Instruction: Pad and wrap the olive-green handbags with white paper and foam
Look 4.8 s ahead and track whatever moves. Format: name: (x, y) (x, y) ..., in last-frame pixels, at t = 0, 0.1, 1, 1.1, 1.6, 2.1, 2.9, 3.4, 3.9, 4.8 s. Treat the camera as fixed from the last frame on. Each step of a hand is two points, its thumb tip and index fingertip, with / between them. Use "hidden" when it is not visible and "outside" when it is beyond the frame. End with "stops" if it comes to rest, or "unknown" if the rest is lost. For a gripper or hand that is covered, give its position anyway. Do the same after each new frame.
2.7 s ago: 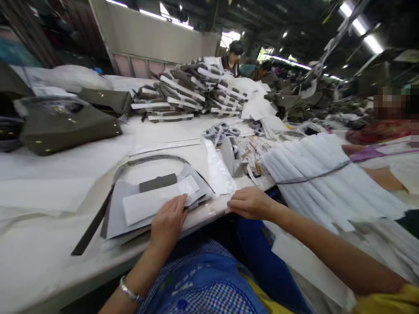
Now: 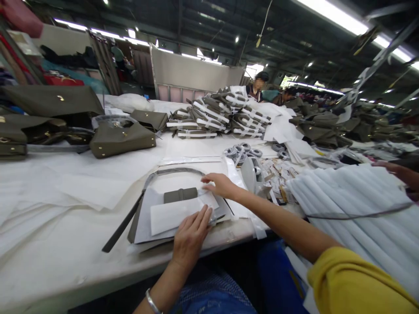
olive-green handbag with white padding: (178, 212) (177, 210) (178, 210) (178, 211) (181, 209) (186, 200) (175, 197) (174, 195) (172, 195) (204, 199)
left hand: (208, 224)/(210, 209) (207, 225)/(213, 212) (199, 231)/(208, 211) (199, 231)/(208, 212) (200, 233)/(210, 213) (172, 232)/(179, 214) (166, 228)/(164, 210) (166, 229)/(164, 210) (163, 227)/(162, 211) (185, 230)/(193, 217)
right hand: (203, 188)/(200, 182) (202, 203)/(198, 185) (208, 228)/(207, 203) (207, 224)/(206, 202) (214, 225)/(206, 205) (217, 212)/(211, 201) (241, 199)/(237, 189) (243, 193)/(240, 193) (210, 224)/(209, 216) (189, 253)/(183, 246)

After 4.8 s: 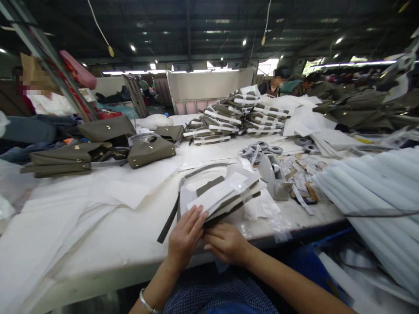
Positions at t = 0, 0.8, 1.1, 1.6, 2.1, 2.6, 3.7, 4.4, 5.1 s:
olive-green handbag with white padding: (216, 196) (217, 212) (218, 213) (217, 214) (221, 212) (222, 213) (225, 212) stops
left hand: (201, 225)/(207, 213) (209, 245)/(219, 236) (209, 246)/(220, 236) (211, 245)/(220, 233) (207, 244)/(212, 231) (208, 244)/(203, 225) (207, 247)/(215, 230) (207, 243)/(217, 224) (211, 246)/(219, 228)
right hand: (205, 245)/(201, 240) (191, 194)/(196, 193) (190, 184)/(195, 185) (193, 194)/(192, 193) (213, 224)/(202, 227) (214, 232)/(202, 233) (224, 263)/(221, 269) (230, 235)/(218, 227) (223, 259)/(216, 258)

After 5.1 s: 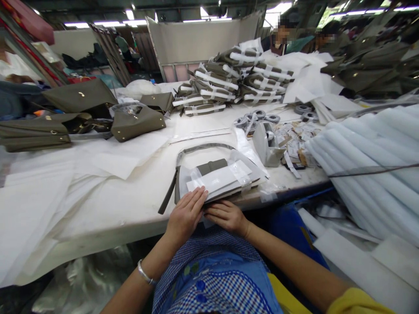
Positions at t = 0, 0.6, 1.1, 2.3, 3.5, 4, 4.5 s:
right hand: (212, 218)/(205, 217) (213, 221)/(206, 223) (210, 200)/(204, 201) (212, 175)/(213, 175) (284, 127)/(287, 134) (284, 158)/(285, 165) (289, 164)/(288, 166)

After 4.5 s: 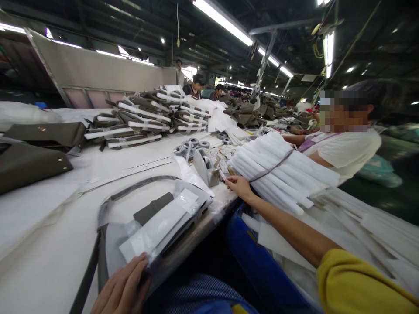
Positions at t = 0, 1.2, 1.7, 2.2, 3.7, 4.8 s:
olive-green handbag with white padding: hidden (151, 230) (152, 229) (150, 231) (158, 223) (161, 222)
right hand: (225, 181)/(225, 183) (158, 273)/(172, 264) (151, 267)/(158, 266) (153, 272)/(155, 276) (136, 245)/(127, 223) (159, 263)/(144, 243)

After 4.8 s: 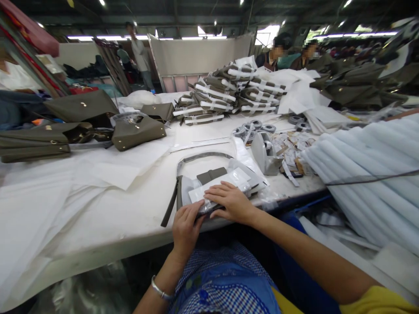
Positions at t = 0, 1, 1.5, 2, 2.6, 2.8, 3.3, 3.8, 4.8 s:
olive-green handbag with white padding: (216, 187) (203, 181) (202, 172) (200, 159) (200, 180) (201, 183) (214, 178) (218, 178) (207, 184)
coiled strap in clear wrap: hidden hidden (247, 124) (235, 125) (208, 137) (214, 129) (214, 129) (215, 127) (215, 138)
right hand: (211, 214)/(203, 196) (245, 167)/(249, 150) (231, 131)/(233, 129) (235, 117)/(236, 121) (210, 136)/(205, 138) (207, 129)/(200, 128) (259, 146)/(255, 144) (284, 167)/(285, 167) (229, 149)/(225, 152)

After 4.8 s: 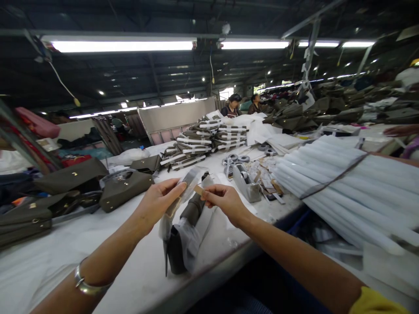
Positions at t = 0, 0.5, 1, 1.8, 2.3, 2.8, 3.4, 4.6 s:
small tan and white paper strip: (199, 190) (198, 195) (181, 176) (192, 190) (192, 190) (192, 194) (192, 195) (189, 192)
left hand: (188, 185)/(190, 189) (189, 188)/(189, 184) (187, 187)/(182, 172) (192, 192)/(190, 181) (188, 197)/(191, 186) (187, 197)/(189, 188) (189, 209)/(195, 192) (190, 197)/(184, 190)
right hand: (201, 192)/(201, 193) (194, 184)/(194, 189) (197, 181)/(194, 185) (194, 191)/(193, 190) (191, 196)/(192, 194) (194, 198)/(192, 196) (194, 197)/(193, 197) (251, 174)/(251, 181)

